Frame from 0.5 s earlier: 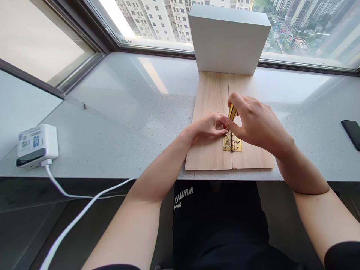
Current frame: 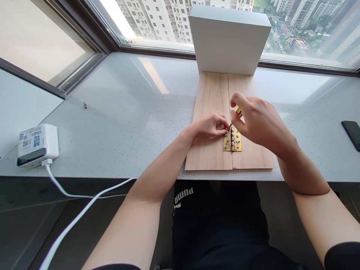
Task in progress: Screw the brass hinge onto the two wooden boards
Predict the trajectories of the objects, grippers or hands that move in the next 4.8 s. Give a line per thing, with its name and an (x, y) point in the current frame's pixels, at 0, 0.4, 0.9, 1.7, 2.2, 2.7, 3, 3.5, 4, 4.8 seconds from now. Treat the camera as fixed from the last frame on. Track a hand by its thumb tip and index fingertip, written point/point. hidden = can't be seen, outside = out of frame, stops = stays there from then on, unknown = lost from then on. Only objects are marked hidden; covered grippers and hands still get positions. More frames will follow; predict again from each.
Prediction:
yellow and black screwdriver: (237, 116) (236, 120) (238, 114) (260, 92) (262, 90) (262, 90) (263, 90) (263, 90) (247, 108) (235, 118)
small metal screw: (228, 131) (228, 131) (228, 131) (228, 132) (229, 131) (224, 121) (222, 115) (218, 107) stops
left hand: (226, 132)/(226, 134) (226, 132)/(223, 134) (228, 131)/(226, 134) (228, 132)/(227, 133) (228, 131)/(224, 133) (228, 128)/(219, 131) (231, 127)/(221, 131) (216, 107)/(218, 109) (215, 105)/(219, 103) (209, 109)/(212, 108)
right hand: (236, 114)/(232, 114) (233, 120)/(230, 114) (236, 110)/(236, 110) (258, 75)/(276, 86) (260, 74)/(277, 85) (259, 72)/(271, 82) (260, 72)/(278, 83) (261, 73)/(280, 85) (242, 102)/(248, 102) (233, 114)/(236, 113)

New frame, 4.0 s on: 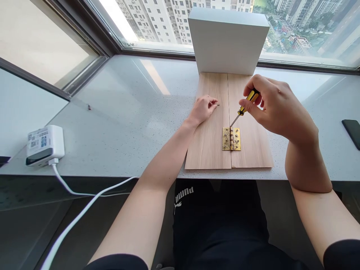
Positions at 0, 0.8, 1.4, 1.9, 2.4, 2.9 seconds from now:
yellow and black screwdriver: (245, 107) (233, 118) (233, 118) (232, 119) stops
left hand: (215, 105)/(219, 103) (209, 110)/(212, 108) stops
right hand: (239, 102)/(245, 101) (231, 114)/(234, 113) (231, 113)/(234, 113) (230, 117)/(232, 116) (230, 117)/(232, 116) (229, 118)/(226, 115)

